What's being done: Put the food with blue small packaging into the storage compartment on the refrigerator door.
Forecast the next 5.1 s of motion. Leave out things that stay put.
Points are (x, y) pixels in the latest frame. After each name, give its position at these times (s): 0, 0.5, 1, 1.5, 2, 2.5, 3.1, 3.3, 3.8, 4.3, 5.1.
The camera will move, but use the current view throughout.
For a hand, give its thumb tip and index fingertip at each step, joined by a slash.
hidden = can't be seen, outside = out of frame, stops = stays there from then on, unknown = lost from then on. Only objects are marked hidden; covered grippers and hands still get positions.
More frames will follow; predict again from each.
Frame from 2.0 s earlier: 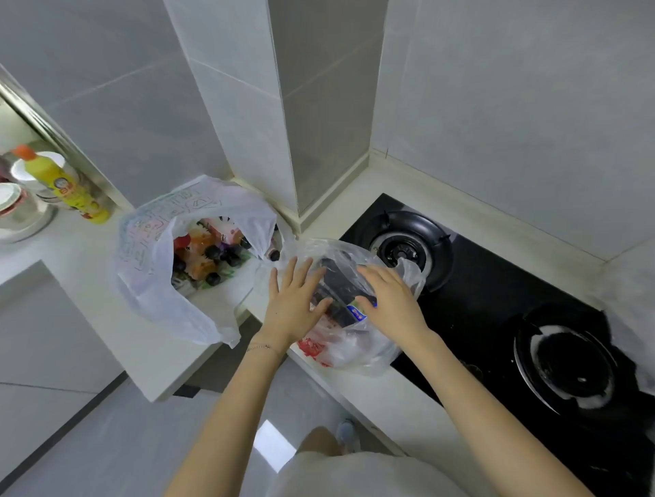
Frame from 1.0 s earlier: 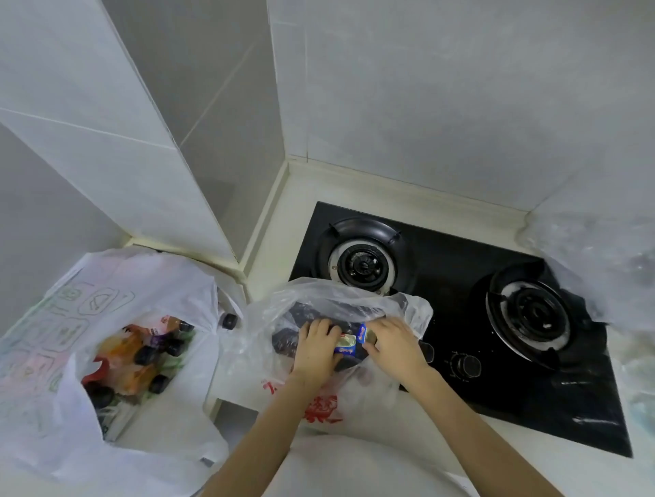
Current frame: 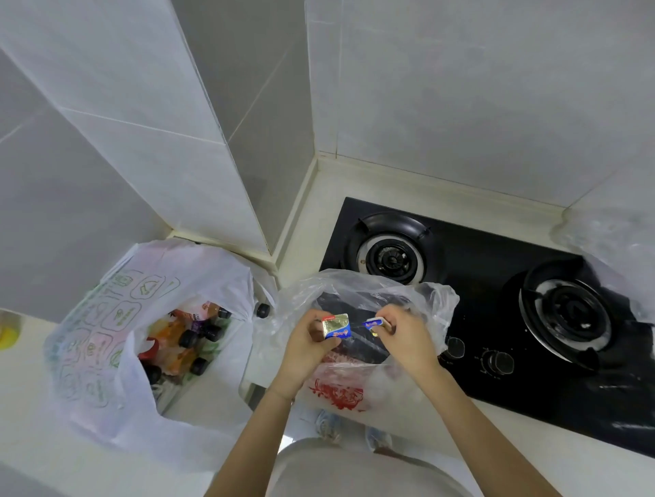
small blue and gold butter pack: (336, 327) (330, 327) (314, 446) outside outside hidden hidden hidden hidden hidden hidden
small blue and gold butter pack: (376, 325) (371, 331) (355, 412) outside outside hidden hidden hidden hidden hidden hidden
left hand: (336, 342)/(332, 324) (333, 332)/(326, 325) (313, 449)/(303, 443) outside outside unknown
right hand: (373, 325)/(377, 323) (371, 334)/(373, 322) (354, 415)/(358, 404) outside outside unknown

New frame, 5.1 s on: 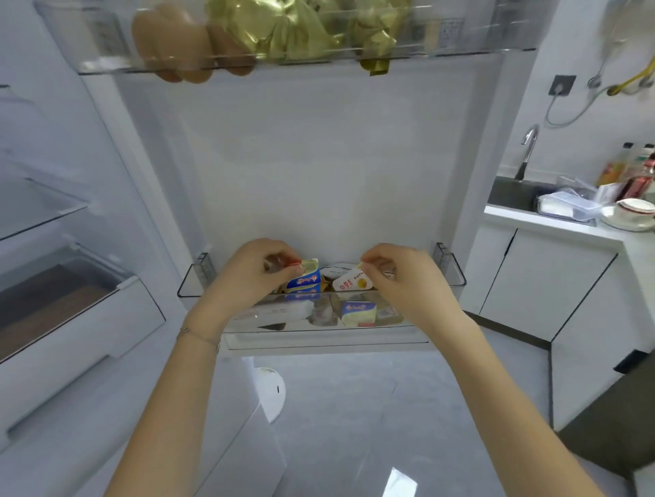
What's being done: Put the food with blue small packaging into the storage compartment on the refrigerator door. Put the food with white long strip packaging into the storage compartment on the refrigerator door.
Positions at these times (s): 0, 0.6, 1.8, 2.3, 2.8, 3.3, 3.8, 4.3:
small blue and gold butter pack: (303, 274) (334, 284) hidden hidden hidden hidden hidden hidden
left hand: (300, 268)/(302, 267) (427, 249)/(421, 232) outside outside outside outside outside outside
right hand: (366, 264)/(360, 262) (534, 277)/(530, 248) outside outside outside outside outside outside

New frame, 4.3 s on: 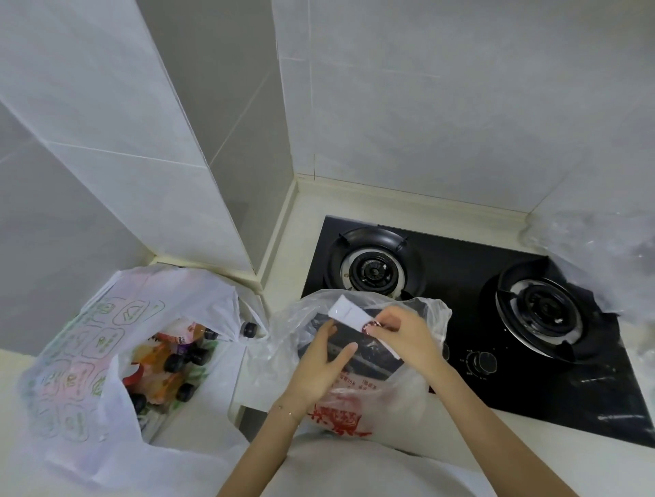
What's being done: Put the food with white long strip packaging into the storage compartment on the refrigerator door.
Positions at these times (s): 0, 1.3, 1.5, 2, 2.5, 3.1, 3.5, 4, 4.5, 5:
long white sachet with red logo: (362, 323) (327, 325) (325, 326) (297, 306) (336, 365) (330, 384) outside hidden hidden hidden
left hand: (356, 343)/(343, 320) (324, 328)/(319, 313) (321, 328)/(317, 312) (299, 297)/(304, 303) (346, 354)/(344, 357) (308, 402)/(303, 407) outside unknown
right hand: (366, 329)/(373, 325) (417, 381)/(426, 393) (415, 383)/(420, 385) (376, 347)/(376, 320) (362, 327)/(362, 313) (360, 355)/(365, 353) outside unknown

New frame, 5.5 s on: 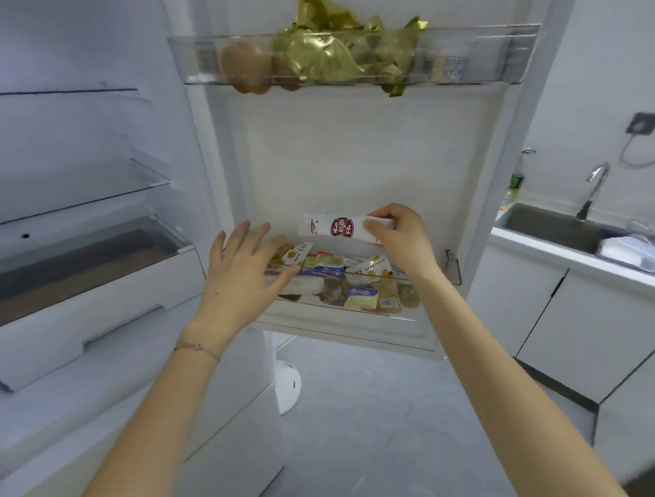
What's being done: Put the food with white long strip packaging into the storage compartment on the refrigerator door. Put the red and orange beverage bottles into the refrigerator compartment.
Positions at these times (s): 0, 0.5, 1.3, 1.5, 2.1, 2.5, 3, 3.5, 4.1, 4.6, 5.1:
long white sachet with red logo: (346, 227) (332, 255) (337, 253) (337, 253) hidden hidden hidden hidden hidden hidden hidden
left hand: (296, 264)/(282, 242) (285, 264)/(282, 240) (454, 283)/(446, 243) (585, 317)/(576, 273) outside outside outside outside outside outside outside
right hand: (368, 219)/(367, 218) (348, 248)/(347, 245) (491, 274)/(516, 229) (617, 312)/(650, 261) outside outside outside outside outside outside outside

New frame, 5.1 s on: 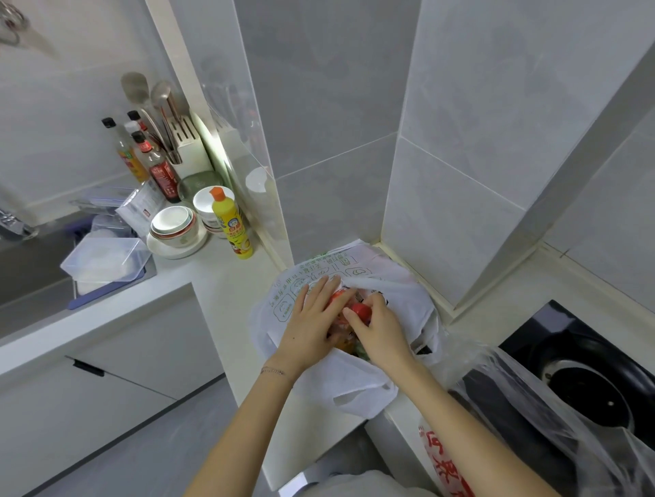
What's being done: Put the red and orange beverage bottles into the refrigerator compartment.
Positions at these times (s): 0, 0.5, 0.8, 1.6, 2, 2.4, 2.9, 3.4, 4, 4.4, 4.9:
red drink bottle with red cap: (353, 310) (334, 298) (294, 313) (276, 409) (278, 406) (279, 405) (281, 394) (285, 387) (285, 389) (286, 389) (287, 405)
orange drink bottle with black cap: (353, 319) (353, 319) (353, 319) (351, 316) (347, 317) (359, 306) (359, 312) (366, 320) (348, 359) (348, 360) (352, 372)
left hand: (341, 327)/(351, 286) (358, 318)/(333, 276) (321, 324)/(289, 283) (301, 426)/(273, 393) (304, 421)/(275, 388) (304, 420)/(274, 388) (309, 404)/(276, 377) (312, 397)/(277, 373) (312, 401)/(279, 375) (313, 399)/(279, 376) (315, 413)/(281, 388)
right hand: (346, 307)/(359, 302) (374, 295)/(373, 282) (372, 311)/(374, 301) (350, 334)/(358, 329) (348, 334)/(356, 327) (366, 304)/(369, 310) (377, 287)/(389, 296) (384, 283)/(394, 284) (343, 352)/(357, 338) (332, 368)/(335, 350) (336, 403)/(345, 356)

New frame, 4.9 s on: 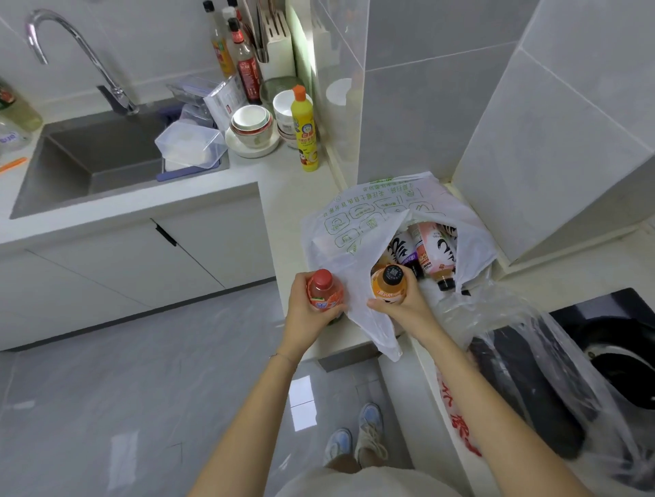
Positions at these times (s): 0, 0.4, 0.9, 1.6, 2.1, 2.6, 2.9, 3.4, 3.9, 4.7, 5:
red drink bottle with red cap: (324, 293) (323, 299) (322, 312) outside hidden hidden hidden hidden hidden hidden hidden
orange drink bottle with black cap: (389, 285) (400, 291) (400, 305) outside hidden hidden hidden hidden hidden hidden hidden
left hand: (347, 307)/(323, 277) (345, 316)/(322, 285) (346, 326)/(318, 288) outside unknown
right hand: (368, 305)/(386, 270) (372, 303)/(403, 273) (372, 313)/(413, 274) outside unknown

